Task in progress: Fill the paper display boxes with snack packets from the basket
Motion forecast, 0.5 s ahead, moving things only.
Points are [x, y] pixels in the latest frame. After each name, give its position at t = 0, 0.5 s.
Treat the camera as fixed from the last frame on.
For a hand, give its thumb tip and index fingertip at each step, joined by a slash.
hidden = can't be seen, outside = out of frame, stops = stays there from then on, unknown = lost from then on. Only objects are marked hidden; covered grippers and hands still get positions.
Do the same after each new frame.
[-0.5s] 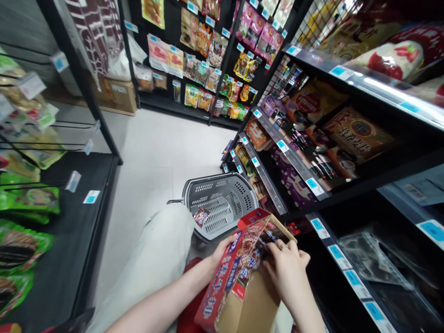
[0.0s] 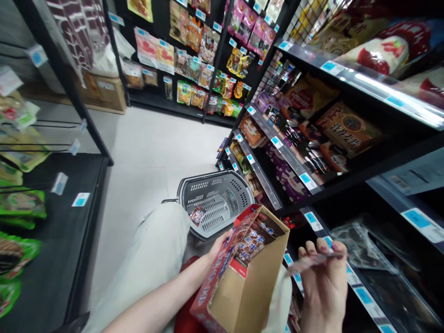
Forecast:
red cardboard display box: [241, 271] [234, 277]
red-brown snack packet: [311, 262] [364, 317]
right hand: [328, 248]/[328, 250] [330, 252]/[347, 258]

